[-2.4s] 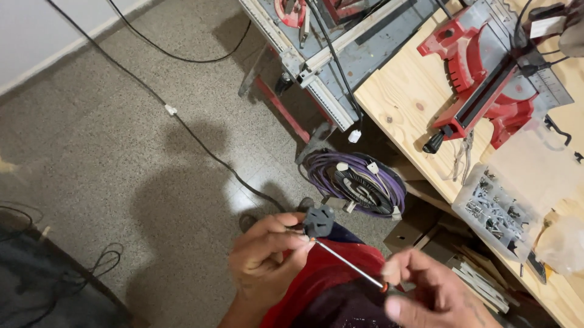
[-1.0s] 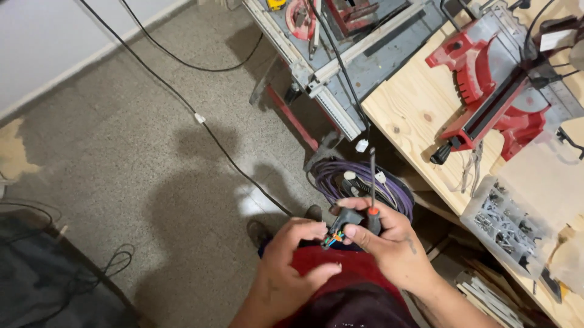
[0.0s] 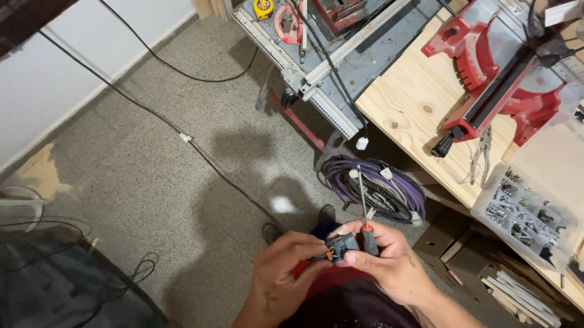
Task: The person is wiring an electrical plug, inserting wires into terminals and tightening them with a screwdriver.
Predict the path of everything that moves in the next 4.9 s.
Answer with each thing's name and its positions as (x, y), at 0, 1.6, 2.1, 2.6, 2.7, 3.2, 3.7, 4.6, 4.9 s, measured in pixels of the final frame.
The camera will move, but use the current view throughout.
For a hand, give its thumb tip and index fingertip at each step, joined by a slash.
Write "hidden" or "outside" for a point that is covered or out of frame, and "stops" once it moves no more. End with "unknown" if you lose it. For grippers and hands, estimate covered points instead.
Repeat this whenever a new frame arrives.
screwdriver with black and orange handle: (367, 223) hidden hidden hidden hidden outside outside outside outside
dark gray plug socket body: (343, 245) hidden hidden outside outside outside outside outside outside
black power cable: (214, 169) hidden hidden (331, 227) (346, 233) outside outside outside outside
white plug cover: (185, 138) (185, 138) (323, 171) (446, 294) (436, 290) outside outside outside outside
small orange cable clamp: (329, 254) hidden hidden outside outside outside outside outside outside
left hand: (332, 260)/(327, 250) (246, 139)/(244, 147) (291, 168)/(290, 167) (359, 242)/(356, 242) (354, 238)/(362, 241) outside outside outside outside

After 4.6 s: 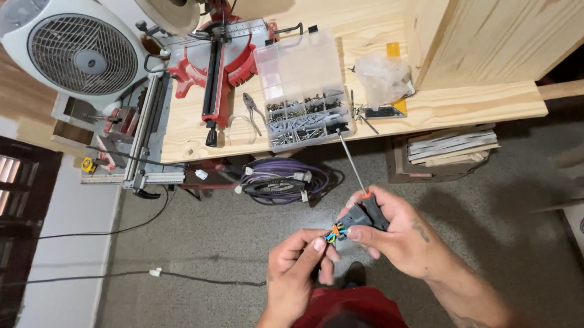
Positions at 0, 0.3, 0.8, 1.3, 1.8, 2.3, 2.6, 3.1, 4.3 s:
screwdriver with black and orange handle: (364, 190) (356, 193) (336, 199) (322, 205) (308, 202) (308, 192) (295, 194) (301, 193) (283, 216)
dark gray plug socket body: (353, 220) (351, 222) (335, 227) (323, 236) (302, 235) (296, 221) (290, 219) (290, 215) (287, 245)
black power cable: (192, 278) (189, 252) (170, 253) (169, 277) (175, 260) (172, 249) (165, 248) (167, 255) (126, 266)
small orange cable clamp: (336, 231) (336, 236) (324, 246) (315, 257) (298, 257) (286, 238) hidden hidden (275, 256)
left hand: (321, 241)/(334, 237) (331, 249)/(335, 251) (317, 254)/(329, 263) (311, 266)/(331, 273) (293, 268)/(303, 273) (283, 261)/(280, 255) (267, 251)/(275, 250) (274, 245)/(285, 254) (261, 265)/(259, 268)
right hand: (347, 229)/(347, 215) (346, 233)/(344, 218) (333, 237)/(324, 220) (322, 246)/(311, 223) (302, 244)/(290, 224) (293, 229)/(290, 209) (283, 255)/(274, 198) (279, 245)/(277, 205) (271, 270)/(266, 239)

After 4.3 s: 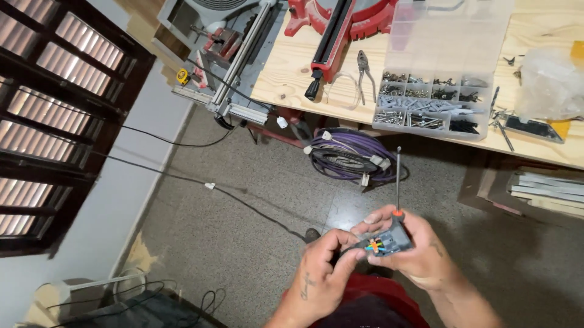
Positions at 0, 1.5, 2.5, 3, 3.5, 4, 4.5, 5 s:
screwdriver with black and orange handle: (398, 208) (391, 214) hidden hidden hidden outside (513, 272) (447, 237)
dark gray plug socket body: (392, 241) (372, 238) hidden hidden outside outside (448, 267) (398, 244)
black power cable: (228, 195) (217, 199) hidden hidden (331, 219) (434, 288) (401, 255) (284, 208)
white plug cover: (210, 186) (210, 186) (210, 186) (243, 189) (326, 223) (378, 249) (386, 253) (359, 234)
small orange cable clamp: (374, 246) (358, 248) hidden hidden outside outside (419, 262) (375, 239)
left hand: (362, 251)/(356, 252) (352, 254)/(342, 264) (214, 182)/(218, 167) (231, 185)/(235, 183) (318, 228)/(316, 222) (372, 268)/(375, 252) (372, 282)/(363, 260) (343, 250)/(352, 229)
right hand: (366, 258)/(367, 223) (366, 254)/(362, 234) unknown

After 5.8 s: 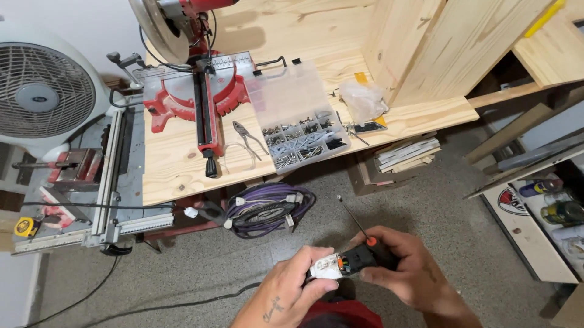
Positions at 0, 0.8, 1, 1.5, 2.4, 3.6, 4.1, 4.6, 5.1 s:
screwdriver with black and orange handle: (369, 239) (368, 236) (367, 232) (363, 226) (366, 242) (371, 247) (369, 241) (358, 233) (351, 235)
dark gray plug socket body: (358, 259) (355, 255) (354, 254) (351, 249) (349, 258) (349, 264) (350, 264) (345, 259) (339, 261)
black power cable: (196, 302) (207, 308) (210, 310) (193, 284) (216, 295) (191, 285) (200, 303) (179, 298) (179, 290)
white plug cover: (326, 267) (326, 263) (328, 264) (325, 255) (316, 257) (313, 264) (314, 269) (308, 269) (299, 266)
small orange cable clamp: (340, 263) (336, 261) hidden hidden (329, 259) (328, 267) (331, 269) (328, 264) (320, 267)
left hand: (334, 282)/(331, 256) (334, 280)/(333, 253) (338, 278)/(337, 256) (333, 265)/(333, 244) (330, 264)/(330, 250) (330, 274)/(321, 257) (337, 274)/(323, 257) (323, 263)/(327, 257) (318, 266)/(319, 266)
right hand: (358, 273)/(353, 251) (354, 271)/(354, 244) (353, 268)/(351, 243) (354, 255)/(351, 238) (353, 272)/(347, 249) (349, 280)/(350, 256) (353, 278)/(347, 258) (351, 271)/(342, 249) (343, 271)/(332, 252)

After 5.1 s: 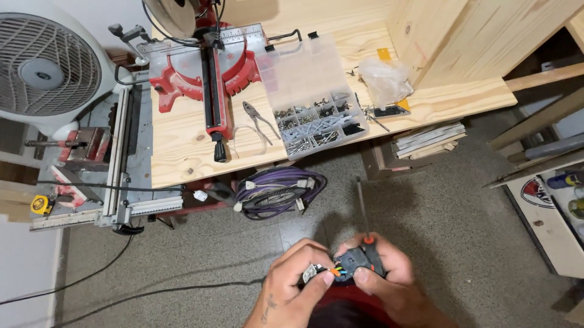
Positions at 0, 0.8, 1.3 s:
screwdriver with black and orange handle: (368, 235) (340, 225) (288, 252)
dark gray plug socket body: (353, 261) (323, 253) (273, 274)
black power cable: (182, 288) (160, 300) (114, 299)
white plug cover: (311, 272) (272, 271) (242, 286)
small orange cable clamp: (334, 272) (290, 274) (247, 252)
left hand: (332, 270)/(333, 271) (282, 276)/(291, 272) (237, 256)/(249, 250)
right hand: (358, 274)/(346, 250) (330, 256)/(324, 244) (270, 282)/(271, 266)

